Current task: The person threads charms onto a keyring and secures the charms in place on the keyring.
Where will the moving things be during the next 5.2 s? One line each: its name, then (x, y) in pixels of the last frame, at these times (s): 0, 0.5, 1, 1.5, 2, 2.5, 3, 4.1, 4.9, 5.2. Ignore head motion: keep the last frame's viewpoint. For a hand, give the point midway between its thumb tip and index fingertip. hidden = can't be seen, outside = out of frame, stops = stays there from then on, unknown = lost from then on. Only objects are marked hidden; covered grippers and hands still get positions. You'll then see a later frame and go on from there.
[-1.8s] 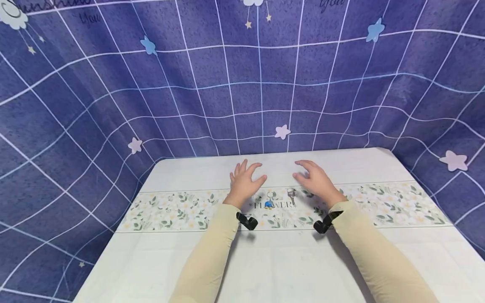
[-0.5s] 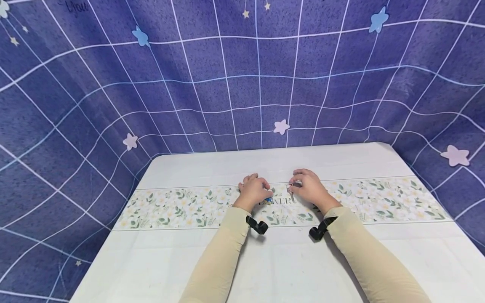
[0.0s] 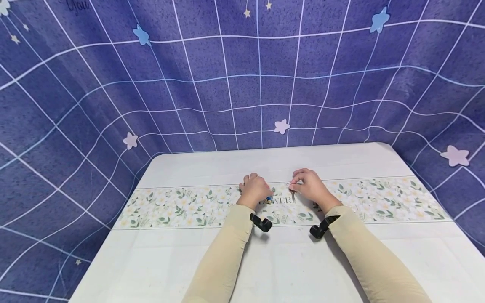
blue charm keyring: (270, 199) (269, 199) (267, 198) (270, 183) (272, 182) (270, 179) (278, 179) (276, 180) (277, 180) (280, 180)
small silver key with ring: (292, 191) (291, 184) (289, 181) (288, 178) (289, 176) (289, 172) (285, 170) stops
left hand: (266, 194) (265, 193) (264, 186) (264, 176) (266, 172) (266, 168) (270, 168) stops
right hand: (286, 185) (286, 183) (286, 178) (285, 175) (284, 170) (286, 166) (282, 165) stops

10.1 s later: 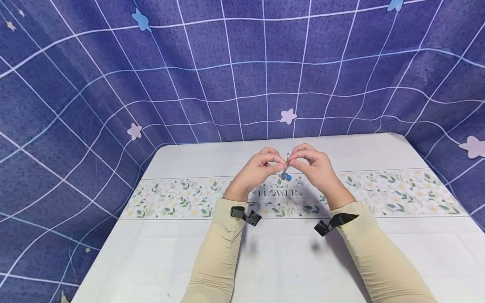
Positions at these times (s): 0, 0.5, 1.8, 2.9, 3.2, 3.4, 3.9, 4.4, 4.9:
small silver key with ring: (287, 164) (287, 163) (289, 157) (290, 154) (292, 155) stops
left hand: (280, 166) (280, 167) (282, 165) (282, 164) (284, 163) (286, 162) (288, 160) (286, 159) (284, 158)
right hand: (285, 161) (285, 162) (283, 158) (283, 158) (286, 157) (288, 155) (290, 155) (290, 154) (294, 152)

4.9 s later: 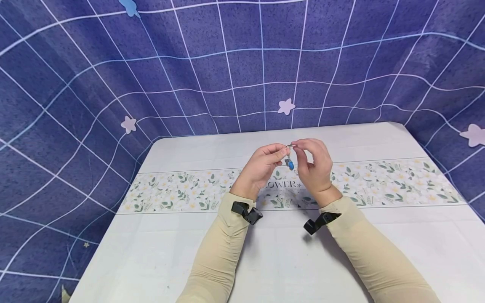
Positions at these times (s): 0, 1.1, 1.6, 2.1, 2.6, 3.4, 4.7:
blue charm keyring: (289, 164) (282, 160) (283, 162) stops
small silver key with ring: (293, 146) (287, 151) (289, 151) (289, 153) stops
right hand: (292, 145) (285, 145) (287, 146) (287, 146) (286, 147) stops

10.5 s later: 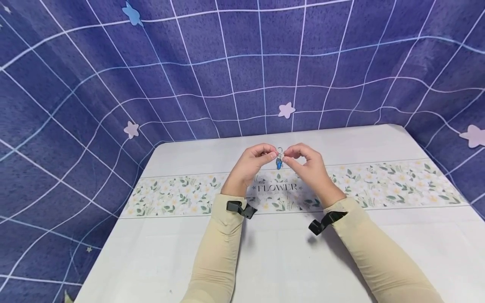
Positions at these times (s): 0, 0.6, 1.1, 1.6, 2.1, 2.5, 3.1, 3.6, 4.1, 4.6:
blue charm keyring: (279, 163) (276, 160) (272, 159) (271, 160) (273, 164) (279, 166) (286, 167) (288, 166) (290, 171) (289, 179)
small silver key with ring: (282, 158) (280, 159) (279, 156) (282, 153) (285, 147) (284, 145) (285, 143) (285, 143) (289, 143) (291, 150)
left hand: (271, 154) (269, 150) (265, 149) (260, 149) (262, 153) (268, 156) (277, 159) (283, 166) (284, 170) (284, 178)
right hand: (280, 156) (277, 159) (279, 158) (286, 155) (289, 145) (284, 138) (285, 135) (284, 135) (288, 135) (290, 141)

